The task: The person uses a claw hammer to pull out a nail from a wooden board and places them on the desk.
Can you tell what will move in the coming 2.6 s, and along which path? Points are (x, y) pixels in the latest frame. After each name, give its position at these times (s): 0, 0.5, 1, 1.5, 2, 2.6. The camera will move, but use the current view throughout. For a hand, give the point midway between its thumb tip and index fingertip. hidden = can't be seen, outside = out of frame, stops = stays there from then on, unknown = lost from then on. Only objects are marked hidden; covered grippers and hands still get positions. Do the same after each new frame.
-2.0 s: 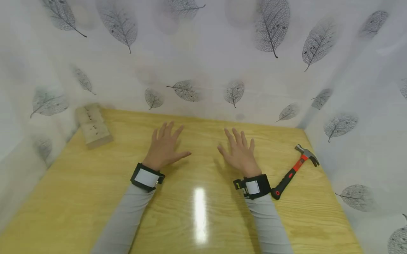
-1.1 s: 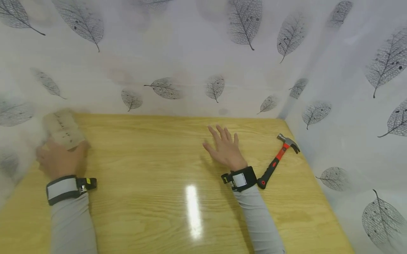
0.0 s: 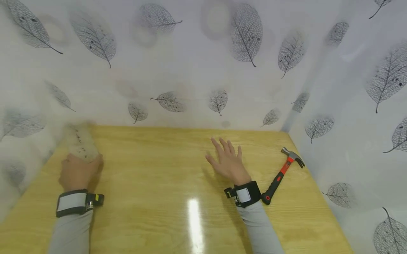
wooden block: (81, 143) (116, 149) (138, 149) (163, 156) (184, 158) hidden
left hand: (87, 159) (119, 165) (140, 164) (164, 170) (187, 172) unknown

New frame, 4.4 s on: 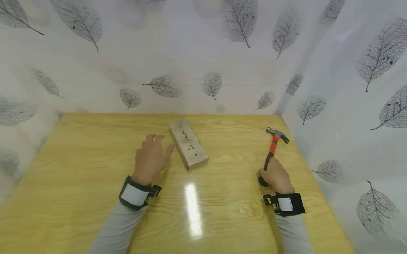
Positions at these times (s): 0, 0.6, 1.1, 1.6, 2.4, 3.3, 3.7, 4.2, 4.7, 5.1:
red and black claw hammer: (271, 155) (257, 150) (259, 148) (248, 144) (210, 140) (181, 147) (176, 147) (188, 138) (191, 136) (196, 139)
left hand: (167, 142) (162, 142) (159, 141) (165, 142) (189, 142) (193, 154) (191, 153) (189, 146) (193, 144) (201, 144)
right hand: (265, 169) (268, 166) (270, 161) (262, 158) (226, 150) (203, 154) (199, 150) (216, 112) (210, 116) (215, 120)

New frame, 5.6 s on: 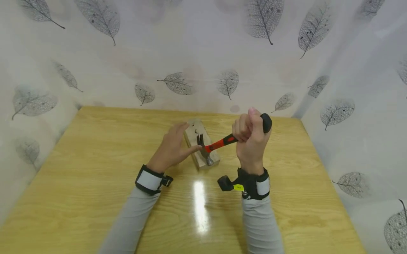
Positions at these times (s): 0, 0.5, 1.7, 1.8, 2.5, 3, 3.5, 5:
red and black claw hammer: (228, 140) (224, 137) (201, 112) (201, 112) (204, 113) (210, 121) (217, 128) (234, 144)
small metal nail: (196, 132) (196, 132) hidden hidden hidden hidden hidden (204, 137)
left hand: (195, 134) (195, 145) stops
right hand: (252, 121) (236, 111) (192, 75) (191, 74) (199, 75) (212, 89) (224, 103) (257, 126)

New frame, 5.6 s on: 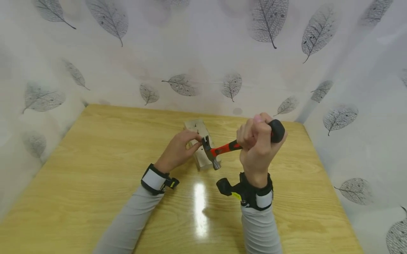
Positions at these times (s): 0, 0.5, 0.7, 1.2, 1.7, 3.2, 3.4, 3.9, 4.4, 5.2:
red and black claw hammer: (234, 146) (231, 147) (232, 147) (232, 146) (231, 145) (231, 144) (231, 143) (229, 135) (220, 127) (199, 108)
small metal nail: (203, 139) (197, 134) (187, 128) (142, 133) (125, 140) (116, 144) stops
left hand: (202, 144) (196, 136) (185, 130) (141, 135) (121, 143) (172, 133) (190, 140) (192, 142) stops
right hand: (258, 129) (254, 128) (254, 128) (252, 126) (249, 124) (246, 123) (247, 122) (244, 111) (225, 100) (188, 77)

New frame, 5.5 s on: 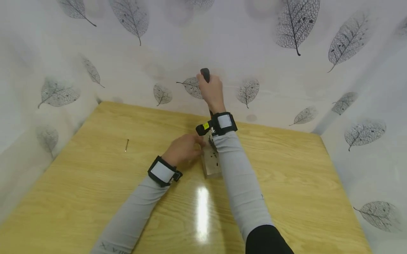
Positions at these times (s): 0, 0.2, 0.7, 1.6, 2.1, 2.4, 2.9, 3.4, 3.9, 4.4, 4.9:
red and black claw hammer: (211, 111) (211, 111) (210, 111) (219, 128) (219, 136) (226, 140) (234, 145) (253, 147) (258, 151) (252, 151) (251, 149)
small metal nail: hidden hidden hidden hidden hidden hidden hidden (222, 136) (217, 139) (213, 135) (164, 119)
left hand: (204, 149) (203, 148) (203, 149) (203, 149) (203, 147) (203, 148) (203, 147) (208, 139) (217, 144) (211, 135) (163, 122)
right hand: (199, 80) (199, 80) (201, 77) (220, 97) (218, 111) (232, 122) (248, 131) (281, 132) (288, 134) (279, 136) (275, 131)

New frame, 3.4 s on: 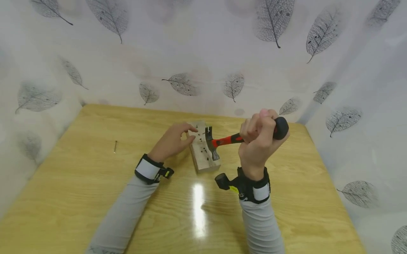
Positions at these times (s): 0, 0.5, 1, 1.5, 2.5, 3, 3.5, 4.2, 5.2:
red and black claw hammer: (236, 138) (241, 142) (235, 142) (234, 140) (233, 139) (234, 140) (235, 138) (225, 132) (210, 110)
small metal nail: (207, 131) (205, 135) (201, 130) (150, 118) (123, 141) (123, 141) stops
left hand: (196, 135) (205, 139) (199, 131) (150, 120) (119, 146) (118, 145) (129, 131) (191, 138) (190, 139)
right hand: (261, 123) (268, 124) (259, 126) (256, 121) (251, 118) (250, 117) (251, 115) (239, 116) (207, 77)

